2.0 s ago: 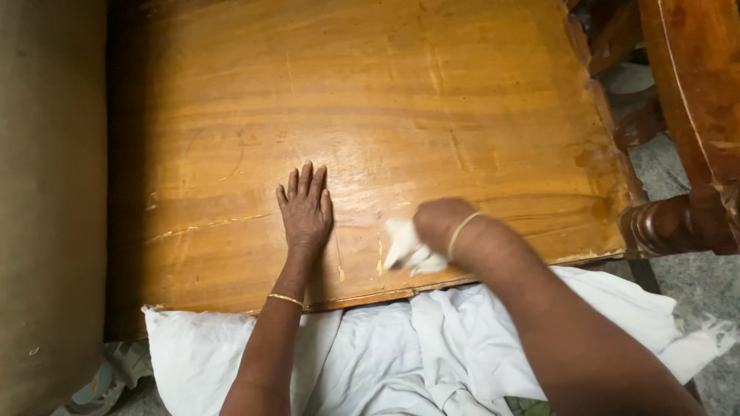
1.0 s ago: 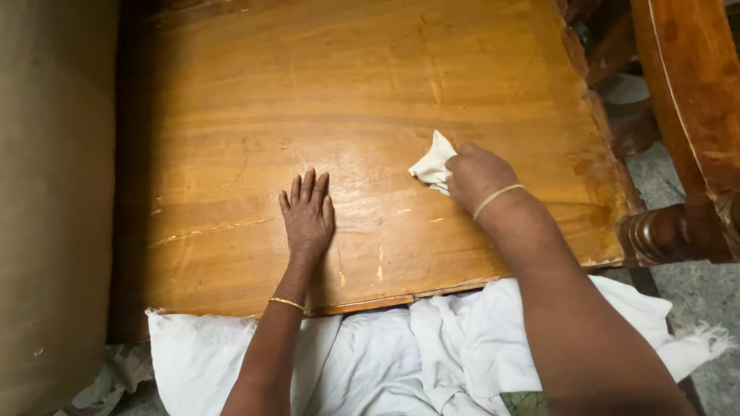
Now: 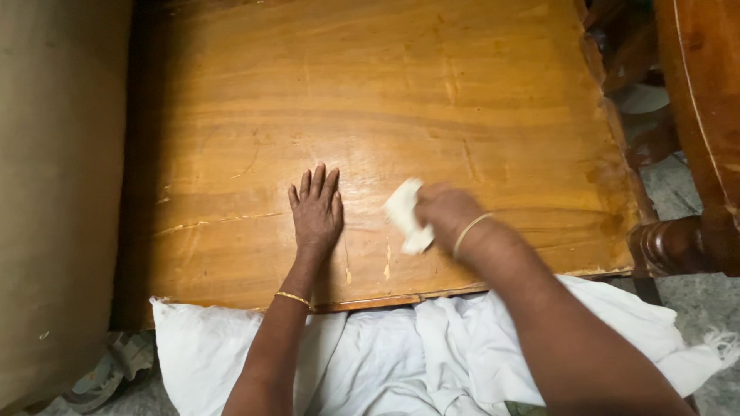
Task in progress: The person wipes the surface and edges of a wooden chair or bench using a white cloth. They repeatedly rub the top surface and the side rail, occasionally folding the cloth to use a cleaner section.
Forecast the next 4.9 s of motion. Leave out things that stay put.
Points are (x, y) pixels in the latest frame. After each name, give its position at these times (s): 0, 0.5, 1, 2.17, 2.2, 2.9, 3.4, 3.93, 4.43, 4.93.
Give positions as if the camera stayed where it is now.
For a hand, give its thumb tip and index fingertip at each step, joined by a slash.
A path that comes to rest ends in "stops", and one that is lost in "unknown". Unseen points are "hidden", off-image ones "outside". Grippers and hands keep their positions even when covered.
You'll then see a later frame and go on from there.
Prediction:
small white cloth: (407, 215) (410, 222) (420, 197) (406, 204) (403, 203) (373, 229) (436, 170) (442, 152) (373, 204) (383, 158)
left hand: (337, 196)/(334, 169) (335, 195)/(332, 169) (337, 195)/(333, 168) (336, 195)/(332, 168) (336, 195)/(332, 168) (336, 195)/(332, 169) (336, 195)/(332, 169) (337, 195)/(333, 168) (337, 195)/(331, 168) (390, 187)/(391, 156)
right hand: (432, 223)/(423, 223) (421, 200)/(411, 194) (421, 226)/(422, 202) (416, 222)/(403, 217) (419, 215)/(407, 212) (405, 258)/(394, 250) (445, 206)/(434, 191) (452, 194)/(442, 183) (394, 206)/(384, 194) (449, 183)/(436, 161)

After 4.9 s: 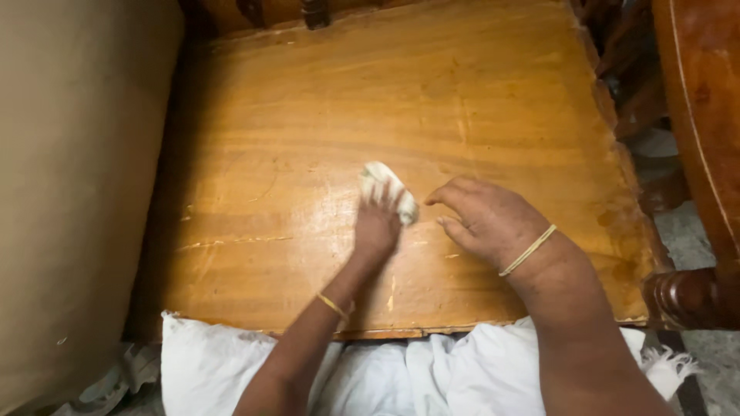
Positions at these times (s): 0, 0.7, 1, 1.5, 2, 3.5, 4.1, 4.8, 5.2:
small white cloth: (390, 190) (459, 163) (499, 147) (355, 100) (534, 141) hidden (317, 219) (432, 238) (379, 264)
left hand: (395, 217)/(397, 188) (471, 192)/(465, 164) (494, 174)/(506, 154) (360, 121)/(359, 107) (531, 161)/(542, 146) (529, 228)/(526, 215) (327, 231)/(327, 207) (399, 232)/(394, 214) (362, 238)/(354, 210)
right hand: (447, 223)/(435, 200) (415, 261)/(406, 247) (437, 237)/(426, 218) (437, 250)/(431, 232) (444, 255)/(445, 235) (507, 186)/(502, 172) (503, 211)/(504, 196) (458, 219)/(454, 200) (402, 272)/(388, 259)

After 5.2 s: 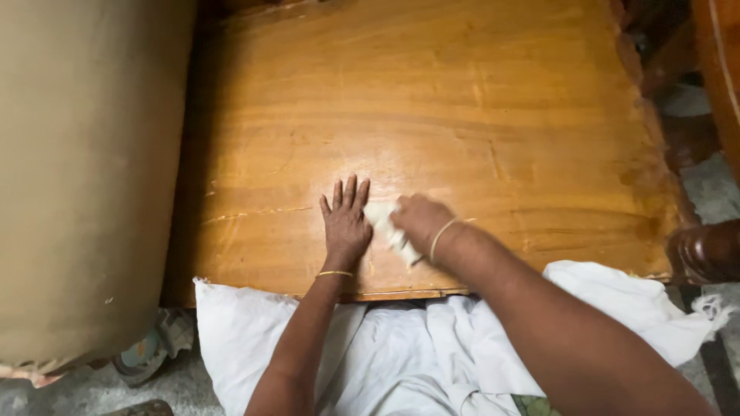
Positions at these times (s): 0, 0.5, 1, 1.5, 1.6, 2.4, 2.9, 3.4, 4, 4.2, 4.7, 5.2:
small white cloth: (391, 228) (454, 161) (414, 242) (399, 235) (391, 237) (398, 241) (427, 224) (417, 207) (391, 233) (439, 198) (388, 248) (377, 221)
right hand: (413, 236)/(399, 224) (463, 178)/(457, 172) (434, 241)/(436, 242) (419, 265)/(403, 239) (416, 266)/(398, 247) (420, 247)/(411, 244) (447, 200)/(445, 186) (440, 217)/(427, 214) (416, 232)/(402, 220) (454, 197)/(446, 189) (416, 244)/(406, 240) (415, 244)/(397, 223)

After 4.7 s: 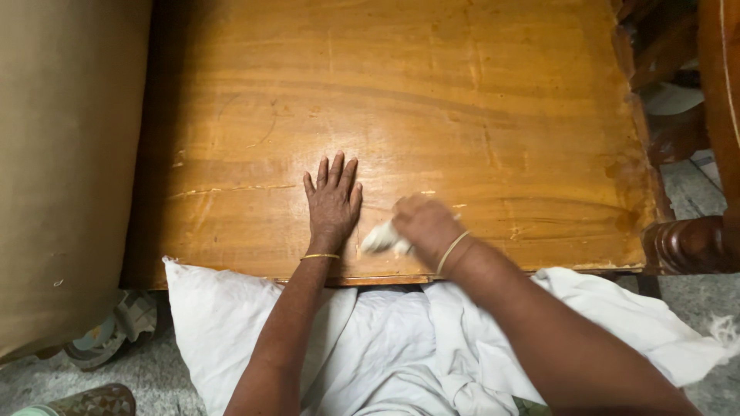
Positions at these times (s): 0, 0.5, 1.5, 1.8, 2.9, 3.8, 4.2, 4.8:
small white cloth: (385, 238) (374, 209) (483, 215) (480, 203) outside hidden hidden (700, 92)
left hand: (360, 185)/(352, 158) (360, 188)/(354, 158) (359, 184)/(354, 159) (359, 185)/(354, 160) (369, 179)/(363, 149) (392, 122)/(392, 90) (392, 127)/(392, 100) (398, 164)/(396, 134)
right hand: (414, 235)/(405, 230) (413, 235)/(396, 212) (493, 217)/(488, 208) (485, 213)/(483, 199) (686, 83)/outside outside outside (693, 151)/(692, 110)

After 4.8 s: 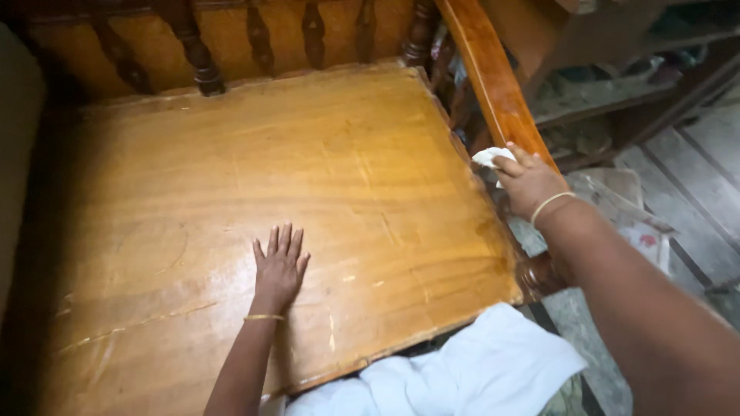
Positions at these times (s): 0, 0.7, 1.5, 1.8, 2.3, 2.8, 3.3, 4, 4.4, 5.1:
small white cloth: (494, 159) (582, 193) (632, 215) (584, 261) (578, 184) (541, 159) (595, 181) (584, 263) (544, 262) (528, 293)
left hand: (307, 256)/(299, 230) (317, 281)/(309, 251) (314, 275)/(307, 248) (315, 275)/(308, 249) (317, 275)/(311, 249) (315, 279)/(309, 253) (314, 275)/(308, 250) (310, 275)/(304, 251) (309, 274)/(303, 250) (307, 280)/(301, 256)
right hand: (506, 196)/(495, 171) (578, 215)/(583, 201) (618, 230)/(624, 233) (574, 256)/(600, 249) (578, 196)/(592, 196) (531, 185)/(544, 157) (589, 198)/(593, 190) (589, 233)/(578, 229) (561, 261)/(555, 248) (542, 289)/(545, 285)

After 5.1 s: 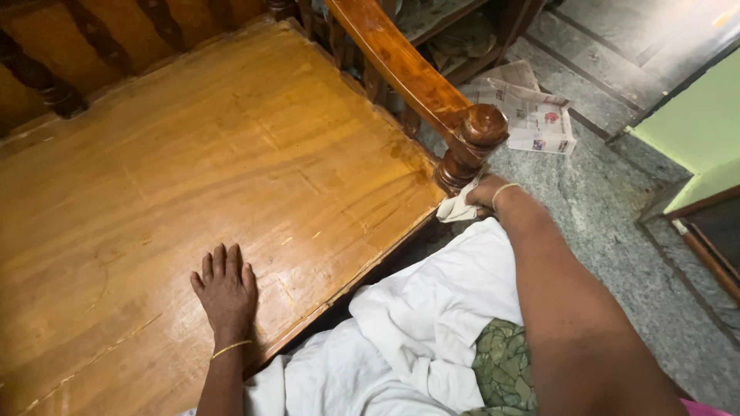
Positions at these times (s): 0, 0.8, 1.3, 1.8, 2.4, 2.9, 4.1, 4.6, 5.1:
small white cloth: (459, 205) (418, 161) (419, 148) (441, 160) (455, 96) (478, 100) (462, 97) (441, 76) (459, 105)
left hand: (247, 265)/(233, 245) (365, 231)/(327, 198) (427, 154)/(418, 144) (428, 147)/(432, 136) (444, 100)/(444, 88) (473, 91)/(473, 92) (459, 96)/(460, 90) (439, 73)/(440, 70) (449, 110)/(452, 99)
right hand: (468, 196)/(471, 193) (421, 167)/(414, 151) (497, 75)/(493, 71) (483, 93)/(477, 92) (487, 94)/(482, 88) (507, 93)/(511, 82) (499, 98)/(504, 85) (488, 106)/(501, 81) (480, 106)/(478, 91)

